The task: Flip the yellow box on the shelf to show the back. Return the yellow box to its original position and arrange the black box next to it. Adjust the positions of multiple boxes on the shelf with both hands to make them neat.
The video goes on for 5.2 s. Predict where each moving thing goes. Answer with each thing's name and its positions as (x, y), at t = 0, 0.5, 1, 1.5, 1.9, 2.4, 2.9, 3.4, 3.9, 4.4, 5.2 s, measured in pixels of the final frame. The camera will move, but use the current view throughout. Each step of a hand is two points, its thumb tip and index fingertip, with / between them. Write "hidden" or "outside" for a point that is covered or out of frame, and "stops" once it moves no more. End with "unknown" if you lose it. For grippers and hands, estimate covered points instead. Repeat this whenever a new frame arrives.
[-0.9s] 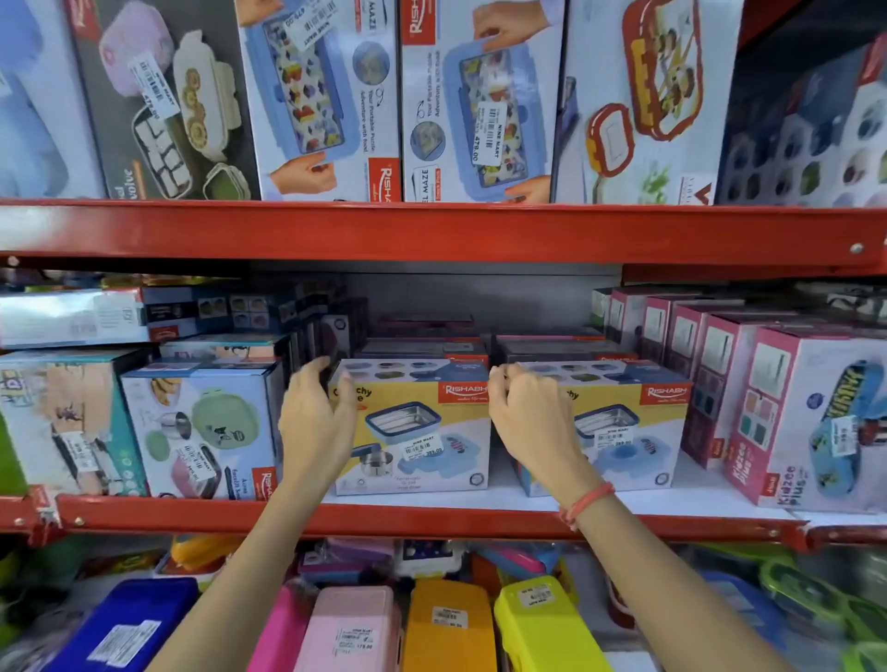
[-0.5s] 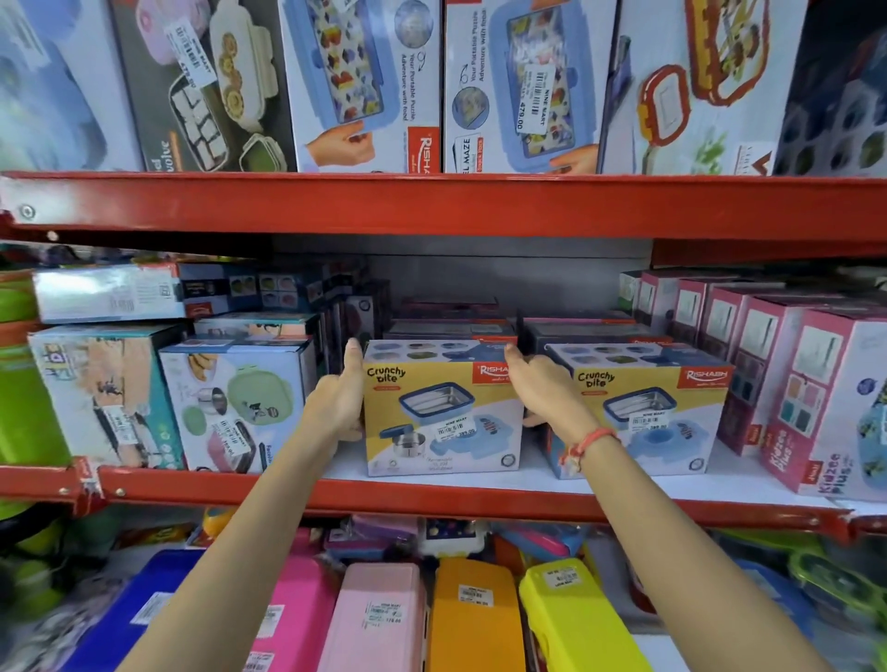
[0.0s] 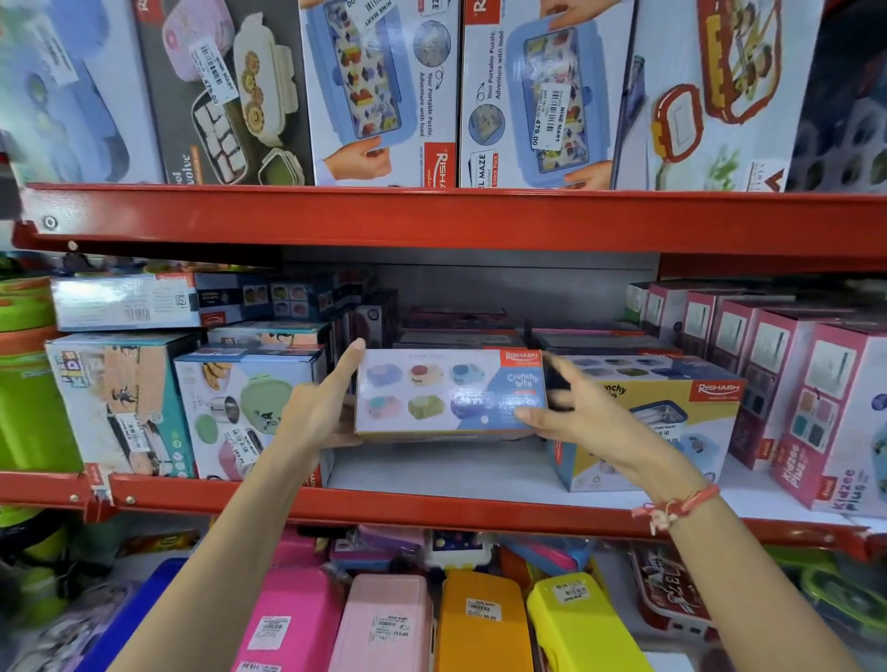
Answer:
yellow and black Crunchy Bite box: (450, 394) (466, 404) (446, 415) (448, 423) (447, 425) (447, 425) (447, 425) (447, 425) (447, 425) (447, 425) (448, 432)
yellow and black Crunchy Bite box: (654, 420) (654, 420) (654, 420) (654, 420) (654, 420) (651, 425) (692, 426) (640, 427) (645, 425) (638, 427) (638, 427)
left hand: (365, 344)/(370, 398) (387, 416)/(386, 414) (382, 485)/(373, 429) (378, 484)/(368, 435) (454, 406)/(458, 392) (590, 365)/(573, 423) (588, 393)/(598, 413) (572, 482)/(554, 430) (559, 473)/(544, 410) (387, 432)/(391, 416) (322, 421)/(358, 402)
right hand: (518, 416)/(529, 359) (531, 400)/(552, 389) (492, 470)/(529, 405) (496, 477)/(529, 418) (625, 385)/(628, 383) (705, 368)/(725, 389) (795, 400)/(735, 375) (678, 456)/(717, 389) (691, 445)/(741, 397) (523, 441)/(543, 400) (509, 442)/(543, 395)

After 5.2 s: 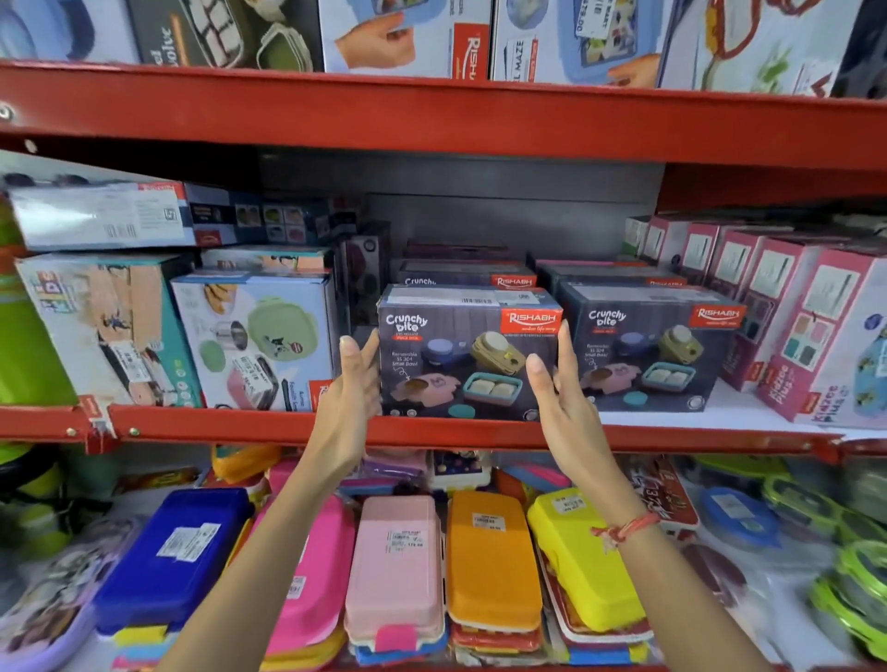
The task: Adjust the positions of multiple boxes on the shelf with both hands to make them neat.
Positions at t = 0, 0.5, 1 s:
left hand: (344, 342)/(374, 327) (355, 348)/(371, 331) (559, 375)/(573, 361)
right hand: (534, 360)/(565, 316) (528, 373)/(566, 323) (670, 364)/(667, 353)

